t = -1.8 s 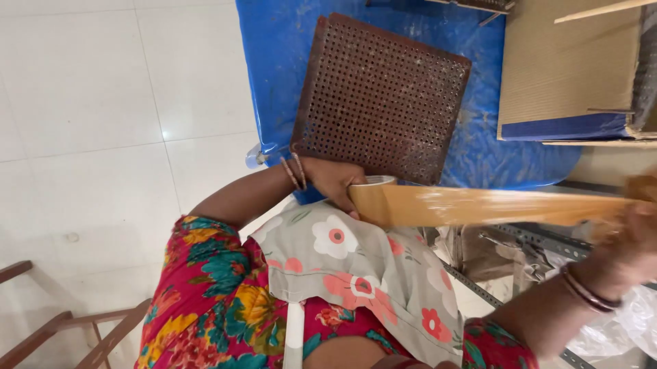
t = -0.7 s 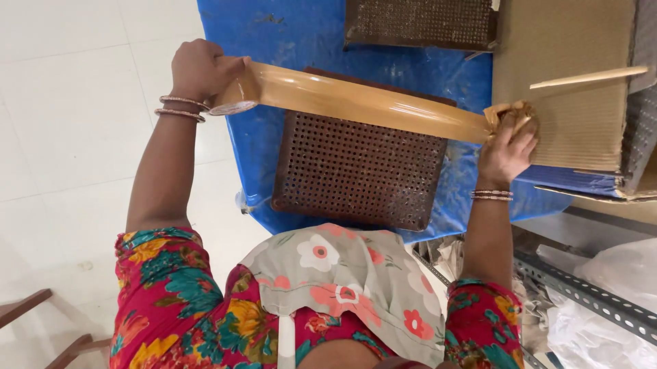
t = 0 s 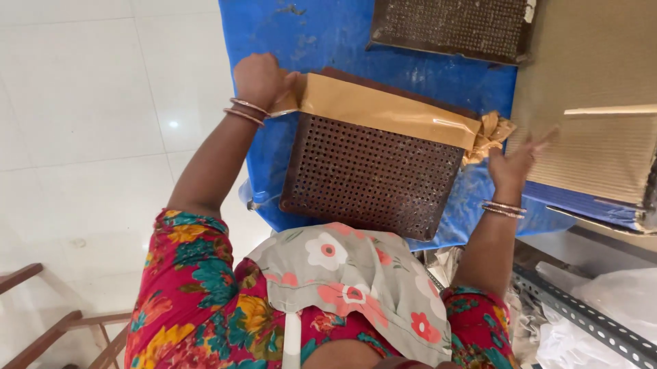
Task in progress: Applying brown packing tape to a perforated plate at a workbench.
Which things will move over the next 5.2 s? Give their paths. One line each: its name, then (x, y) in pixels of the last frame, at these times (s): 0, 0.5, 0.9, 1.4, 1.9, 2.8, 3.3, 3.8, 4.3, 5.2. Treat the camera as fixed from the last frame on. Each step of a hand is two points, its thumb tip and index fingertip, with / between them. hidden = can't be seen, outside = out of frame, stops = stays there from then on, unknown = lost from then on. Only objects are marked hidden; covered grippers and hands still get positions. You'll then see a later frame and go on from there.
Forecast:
brown packing tape roll: (282, 98) (289, 92) (295, 95) (296, 95) (297, 98) (298, 102) (271, 107) (323, 113) (410, 125) (543, 239)
left hand: (298, 74)/(272, 75) (299, 75)/(275, 70) (306, 78)/(282, 75) (309, 78)/(284, 73) (306, 82)/(282, 81) (314, 85)/(284, 81) (282, 66)/(260, 70) (330, 69)/(306, 78) (434, 77)/(412, 89) (605, 203)/(567, 213)
right hand: (487, 147)/(551, 126) (368, 124)/(396, 87) (332, 109)/(381, 88) (440, 132)/(478, 130) (336, 135)/(366, 95) (428, 134)/(466, 119) (322, 143)/(337, 103) (335, 135)/(350, 96) (481, 150)/(457, 116) (445, 131)/(465, 122)

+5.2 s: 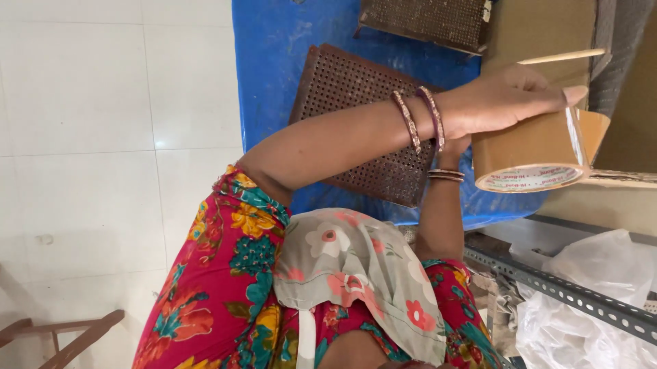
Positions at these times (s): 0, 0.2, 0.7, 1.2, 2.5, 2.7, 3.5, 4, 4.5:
brown packing tape roll: (532, 150) (508, 138) (371, 109) (370, 196) (381, 214) (387, 197) (418, 196) (300, 126) (331, 113)
left hand: (583, 93)/(551, 126) (557, 94)/(515, 124) (383, 104)/(363, 105) (393, 198)/(406, 130) (412, 229)/(418, 206) (400, 204)/(392, 180) (395, 215)/(416, 202) (324, 130)/(295, 122) (351, 110)/(318, 109)
right hand: (433, 114)/(451, 107) (456, 112)/(487, 101) (540, 134)/(541, 119) (517, 175)/(499, 166) (389, 237)/(420, 176) (394, 222)/(415, 187) (523, 184)/(539, 168) (497, 168)/(550, 162) (474, 111)/(483, 108)

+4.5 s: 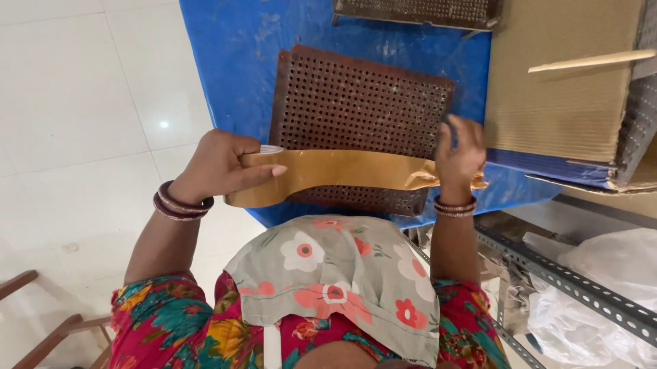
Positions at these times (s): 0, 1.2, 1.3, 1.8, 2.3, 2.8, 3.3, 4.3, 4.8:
brown packing tape roll: (257, 177) (255, 186) (257, 184) (254, 186) (256, 187) (257, 188) (257, 192) (257, 205) (271, 228)
left hand: (278, 173)/(243, 172) (273, 182)/(239, 183) (274, 182)/(242, 182) (271, 183)/(238, 186) (272, 186)/(232, 187) (273, 189)/(237, 190) (272, 193)/(239, 191) (276, 206)/(257, 199) (299, 243)/(261, 226)
right hand: (446, 118)/(457, 113) (486, 90)/(483, 79) (457, 88)/(458, 79) (428, 86)/(426, 87) (489, 99)/(495, 85) (439, 83)/(440, 84) (441, 90)/(447, 84) (471, 142)/(491, 128) (421, 161)/(441, 141)

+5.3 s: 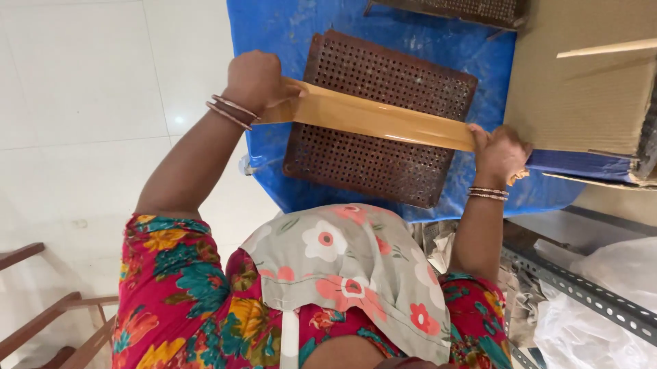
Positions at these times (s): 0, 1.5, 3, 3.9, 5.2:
brown packing tape roll: (273, 103) (284, 96) (285, 99) (369, 102) (406, 212)
left hand: (303, 96)/(272, 84) (311, 79)/(284, 71) (312, 83)/(284, 80) (397, 63)/(376, 57) (423, 266)/(420, 259)
right hand: (473, 127)/(496, 141) (301, 116)/(342, 83) (312, 132)/(327, 90) (487, 151)/(468, 114) (505, 169)/(502, 168)

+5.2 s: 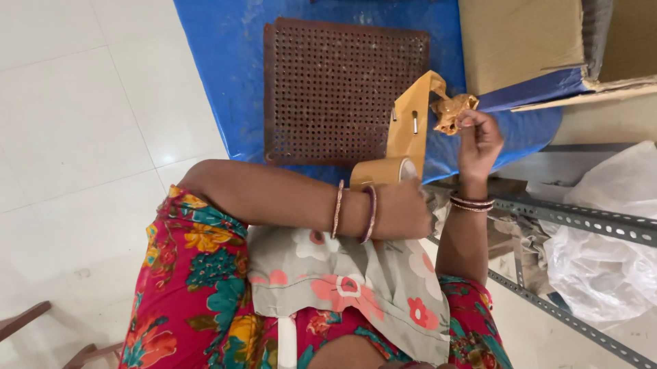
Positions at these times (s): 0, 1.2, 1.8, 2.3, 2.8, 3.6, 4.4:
brown packing tape roll: (383, 176) (347, 182) (340, 173) (334, 172) stops
small metal pin: hidden (408, 135) (406, 115) (403, 95) (368, 90) hidden hidden
left hand: (410, 224)/(406, 218) (376, 197)/(386, 158) (370, 185)/(382, 149) (374, 190)/(382, 151) (372, 179)/(383, 152) (368, 177)/(381, 154) (369, 188)/(378, 151)
right hand: (470, 116)/(468, 116) (402, 144)/(410, 144) (429, 134)/(436, 123) (405, 97)/(407, 91) (372, 86)/(372, 86) (394, 112)/(402, 118) (424, 110)/(434, 104)

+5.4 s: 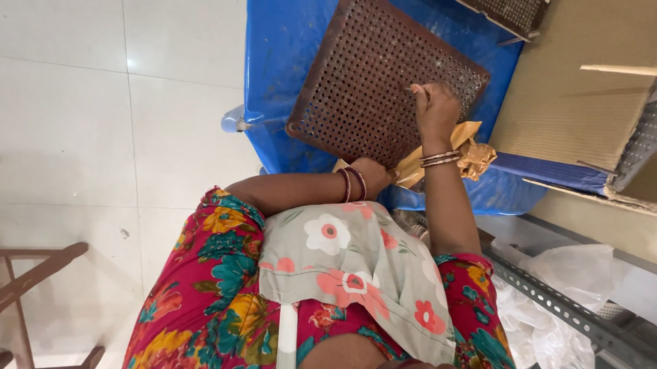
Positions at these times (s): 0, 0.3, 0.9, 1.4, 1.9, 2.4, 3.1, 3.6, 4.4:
brown packing tape roll: (346, 171) (348, 171) (376, 221) (378, 194) (376, 191) (377, 188) (368, 186) (366, 186) (358, 218)
small metal pin: hidden hidden hidden (448, 166) (434, 149) (440, 143) (450, 134) hidden hidden
left hand: (377, 191)/(392, 173) (380, 190)/(397, 173) (403, 224)/(444, 200) (401, 222)/(433, 200) (395, 222)/(412, 212) (393, 228)/(393, 215) (386, 220)/(382, 212) (386, 215)/(382, 211) (377, 227)/(380, 189)
right hand: (413, 86)/(420, 92) (403, 81)/(421, 95) (454, 175)/(476, 163) (480, 168)/(485, 158) (429, 153)/(440, 152) (505, 158)/(504, 162) (459, 136)/(458, 135) (444, 119)/(457, 132) (458, 223)/(458, 226)

